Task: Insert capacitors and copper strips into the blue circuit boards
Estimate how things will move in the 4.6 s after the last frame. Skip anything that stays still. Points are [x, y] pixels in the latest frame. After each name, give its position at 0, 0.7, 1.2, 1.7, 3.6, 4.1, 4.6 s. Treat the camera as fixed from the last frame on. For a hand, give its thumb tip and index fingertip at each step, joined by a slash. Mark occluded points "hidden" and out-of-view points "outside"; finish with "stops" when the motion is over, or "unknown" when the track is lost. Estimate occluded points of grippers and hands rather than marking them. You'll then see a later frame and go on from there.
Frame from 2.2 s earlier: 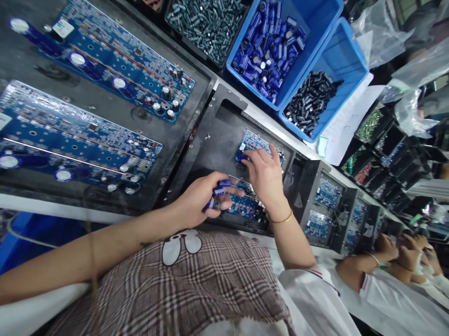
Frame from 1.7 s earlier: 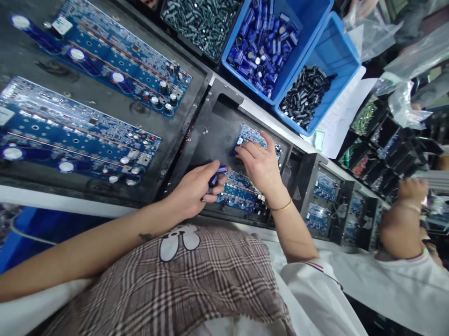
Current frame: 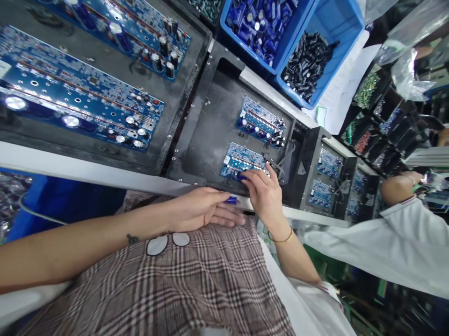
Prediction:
black tray with two circuit boards: [325, 178] [325, 178] [325, 178] [325, 178] hidden [251, 156] [224, 128]
left hand: [236, 197]/[240, 207] [228, 190]/[231, 207] [227, 201]/[230, 206] [224, 211]/[227, 213] unknown
right hand: [245, 180]/[239, 176] [232, 180]/[226, 177] [232, 177]/[224, 174] [233, 184]/[222, 180] unknown

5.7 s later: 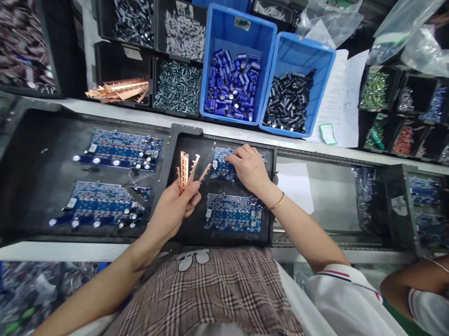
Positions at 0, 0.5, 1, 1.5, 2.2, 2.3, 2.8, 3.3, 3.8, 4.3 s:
bunch of copper strips: [190, 173] [208, 181] [194, 175] [195, 179] [184, 192] [194, 199] [194, 202] hidden hidden hidden
copper strip: [228, 160] [238, 161] stops
left hand: [204, 180]/[196, 184] [215, 194]/[216, 196] [200, 186]/[202, 191] [205, 189]/[198, 190] [202, 207]/[201, 204] [204, 211]/[199, 208] [209, 223]/[210, 215] [183, 69]/[147, 42] [299, 131]/[298, 124] [307, 81]/[317, 91]
right hand: [231, 158]/[226, 161] [227, 203]/[218, 196] [239, 173]/[237, 174] [233, 169]/[224, 171] [234, 214]/[225, 208] [232, 215]/[222, 210] [222, 217]/[217, 214] [250, 226]/[244, 224] [245, 227]/[234, 221] [227, 225]/[223, 222]

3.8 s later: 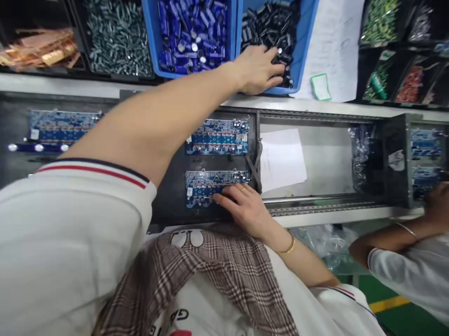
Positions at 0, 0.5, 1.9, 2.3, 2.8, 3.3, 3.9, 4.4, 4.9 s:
left hand: [283, 86]/[283, 79] [286, 5]/[299, 18] [222, 165]/[231, 163] [224, 161]/[229, 159] [229, 154]/[232, 173] [228, 167]/[233, 164] [229, 169]/[237, 163] [228, 165]/[232, 164] [226, 156]/[230, 169]
right hand: [226, 202]/[215, 199] [207, 203]/[204, 201] [241, 138]/[234, 140] [241, 140]/[230, 141] [236, 166]/[226, 159] [239, 150]/[233, 149] [249, 142]/[246, 142] [246, 140]/[246, 143] [240, 146]/[240, 141]

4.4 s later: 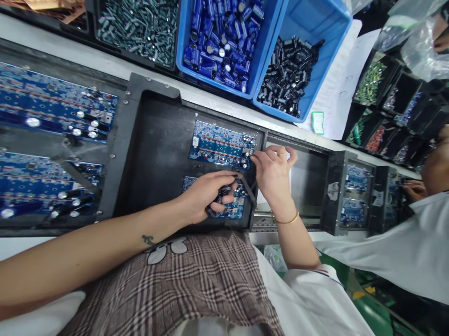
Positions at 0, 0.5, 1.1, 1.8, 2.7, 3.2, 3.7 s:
handful of black capacitors: [222, 197] [221, 194] [212, 219] [211, 223] [211, 245] [214, 250] [218, 248]
left hand: [236, 179]/[240, 179] [236, 170]/[238, 185] [235, 199]/[227, 205] [228, 198]/[226, 211] [227, 225]/[225, 235] [231, 232]/[232, 245] [233, 223]/[229, 251]
right hand: [254, 157]/[252, 159] [249, 162]/[249, 156] [257, 169]/[255, 168] [244, 186]/[242, 176] [241, 221]/[230, 210] [239, 221]/[237, 216] [240, 231]/[230, 219]

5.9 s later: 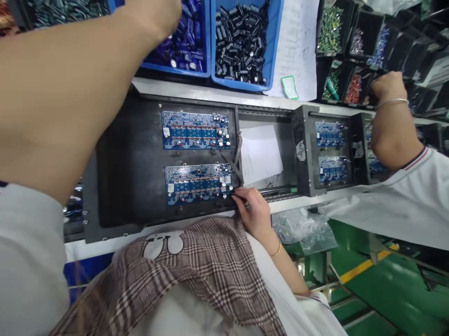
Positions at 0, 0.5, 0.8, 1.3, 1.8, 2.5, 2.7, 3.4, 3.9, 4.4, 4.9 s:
handful of blue capacitors: hidden [182, 194] [182, 200] [170, 189] [161, 183] [163, 180] [164, 181] [160, 176] [157, 177] [152, 179] [152, 179]
right hand: [237, 198]/[233, 196] [233, 202]/[228, 200] [223, 203]/[210, 193] [204, 143]/[199, 143] [208, 143]/[198, 146] [194, 152]/[181, 148] [178, 154]/[173, 150] [181, 144]/[179, 144] [180, 146]/[177, 145] [160, 157]/[151, 152] [161, 144]/[162, 141]

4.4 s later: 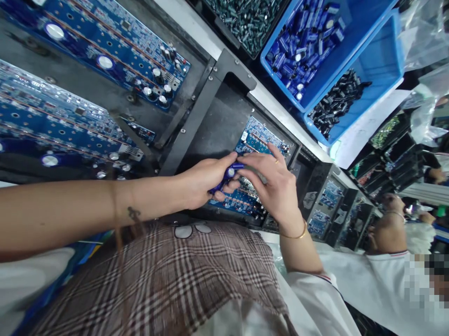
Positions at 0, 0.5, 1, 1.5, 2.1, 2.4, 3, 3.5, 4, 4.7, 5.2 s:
handful of blue capacitors: [225, 178] [226, 178] [224, 175] [229, 227] [222, 241] [220, 234] [219, 243] [221, 248] [220, 240] hidden hidden
left hand: [235, 155]/[238, 174] [238, 163]/[244, 167] [234, 162]/[240, 169] [247, 208]/[248, 222] [231, 235]/[237, 244] [227, 220]/[222, 245] [222, 241]/[228, 245] [228, 246]/[222, 249] [223, 241]/[217, 252] [216, 260]/[214, 260] [204, 259]/[205, 266]
right hand: [248, 166]/[242, 156] [248, 151]/[244, 145] [246, 152]/[242, 145] [256, 212]/[252, 203] [246, 219]/[243, 210] [244, 221]/[239, 211] [236, 215]/[232, 206] [236, 216]/[231, 208] [234, 224]/[225, 212] [222, 211]/[216, 202] [221, 215]/[215, 202]

